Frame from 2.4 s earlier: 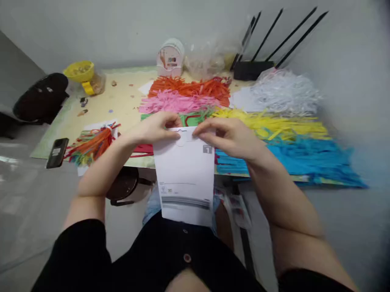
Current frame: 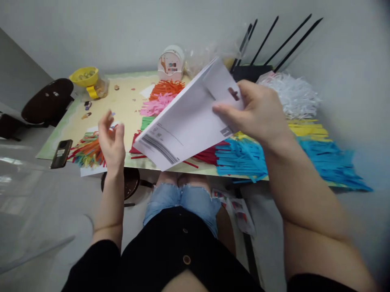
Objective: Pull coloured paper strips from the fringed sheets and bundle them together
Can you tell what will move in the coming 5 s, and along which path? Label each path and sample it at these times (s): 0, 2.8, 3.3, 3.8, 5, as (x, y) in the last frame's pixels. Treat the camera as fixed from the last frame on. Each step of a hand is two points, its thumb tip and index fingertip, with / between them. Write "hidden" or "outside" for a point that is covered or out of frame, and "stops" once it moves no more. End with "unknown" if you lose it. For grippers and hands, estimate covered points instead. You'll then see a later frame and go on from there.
white printed tassel garland envelope: (190, 116) (162, 154) (160, 155) (182, 151) (117, 182)
right hand: (207, 110)/(224, 109) (182, 134)/(180, 130) (182, 137)/(173, 133) (185, 131)/(186, 133) (128, 156)/(126, 157)

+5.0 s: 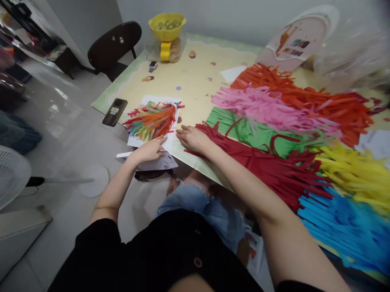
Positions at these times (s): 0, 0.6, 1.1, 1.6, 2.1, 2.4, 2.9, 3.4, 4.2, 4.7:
white printed tassel garland envelope: (157, 161) (157, 162) (157, 163) (151, 154) (159, 168) (161, 167) (165, 165) (164, 164) (196, 145) (205, 150)
multicoloured paper tassel bundle: (152, 120) (152, 120) (152, 120) (152, 120) (164, 107) (165, 99) stops
blank white paper sheet: (152, 134) (152, 134) (152, 134) (171, 134) (164, 131) stops
left hand: (165, 153)/(162, 156) (163, 153)/(156, 157) (161, 153)/(158, 156) (153, 145)/(150, 145) (165, 159)/(159, 163) (168, 158)/(163, 162) (172, 153)/(169, 155) (172, 152)/(172, 149) (190, 120)/(186, 126) (182, 119)/(187, 123)
right hand: (178, 139)/(174, 138) (170, 141)/(164, 139) (167, 152)/(163, 145) (175, 152)/(175, 152) (171, 124)/(164, 123) (185, 121)/(178, 119) (187, 132)/(180, 126) (185, 126)/(182, 122) (209, 124)/(223, 105) (217, 122)/(245, 96)

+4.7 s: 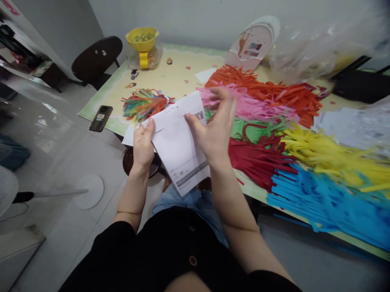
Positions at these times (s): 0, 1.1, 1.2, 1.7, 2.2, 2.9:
white printed tassel garland envelope: (182, 144) (209, 133) (209, 133) (209, 133) (207, 125) (158, 119)
multicoloured paper tassel bundle: (145, 105) (144, 107) (145, 103) (185, 112) (383, 168) (283, 142)
left hand: (152, 116)/(160, 120) (150, 99)/(148, 92) (148, 94)/(146, 86) (192, 90)/(193, 85) (247, 150)/(249, 135) (142, 135)/(142, 126)
right hand: (183, 117)/(202, 94) (214, 105)/(218, 96) (211, 102)/(213, 92) (178, 130)/(202, 79) (343, 171)/(352, 165) (271, 150)/(269, 143)

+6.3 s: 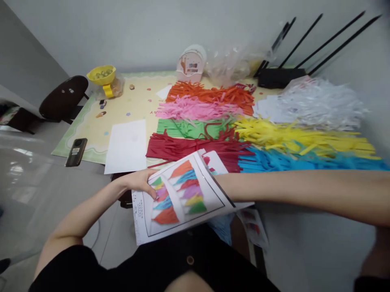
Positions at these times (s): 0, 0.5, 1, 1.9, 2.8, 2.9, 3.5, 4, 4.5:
white printed tassel garland envelope: (179, 197) (182, 200) (173, 137) (204, 166) (197, 145) (197, 145) (203, 165) (203, 177) (198, 192)
left hand: (155, 207)/(171, 183) (156, 210)/(170, 182) (170, 167)/(160, 153) (201, 180)/(191, 163) (191, 153)/(182, 148) (191, 154)/(183, 149) (194, 158)/(181, 142) (186, 153)/(178, 143) (179, 161)/(175, 161)

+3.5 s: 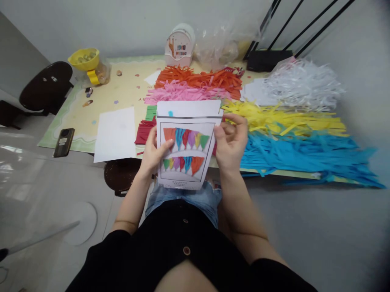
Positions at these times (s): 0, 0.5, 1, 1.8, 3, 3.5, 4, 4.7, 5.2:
white printed tassel garland envelope: (185, 145) (185, 156) (182, 173) (187, 171) (192, 169) (196, 170) (187, 164) (185, 170) (184, 177)
black smartphone: (64, 142) (64, 142) (64, 142) hidden (97, 135) (71, 137) (72, 131) (78, 135) (78, 135)
left hand: (175, 138)/(165, 125) (167, 134)/(161, 125) (164, 144)/(161, 146) unknown
right hand: (214, 128)/(221, 114) (212, 132)/(212, 128) (200, 147)/(203, 146) (208, 154)/(216, 152) (216, 157)/(223, 153) (219, 158)/(226, 154) (214, 145)/(220, 144) (208, 146)/(212, 147) (203, 156)/(206, 152)

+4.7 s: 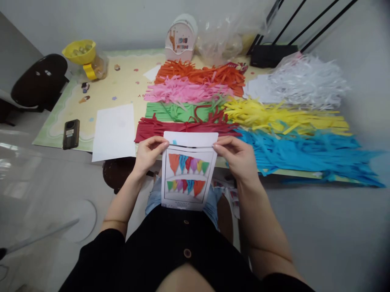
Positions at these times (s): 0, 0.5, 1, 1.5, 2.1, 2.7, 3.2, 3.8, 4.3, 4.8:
white printed tassel garland envelope: (188, 170) (186, 177) (186, 178) (184, 180) (185, 182) (185, 183) (186, 184) stops
left hand: (170, 143)/(167, 144) (172, 152)/(167, 148) (174, 154)/(176, 149) (178, 152)/(184, 147) (183, 151)/(187, 153) (186, 155)/(190, 153) (185, 154)/(191, 159) (180, 156)/(183, 155) (175, 163)/(183, 159) (171, 164)/(179, 162)
right hand: (212, 146)/(216, 147) (206, 157)/(208, 151) (204, 158)/(204, 154) (204, 156)/(197, 151) (204, 155)/(197, 154) (203, 157)/(196, 155) (205, 159)/(198, 158) (206, 161)/(198, 159) (209, 167)/(197, 165) (207, 165)/(196, 165)

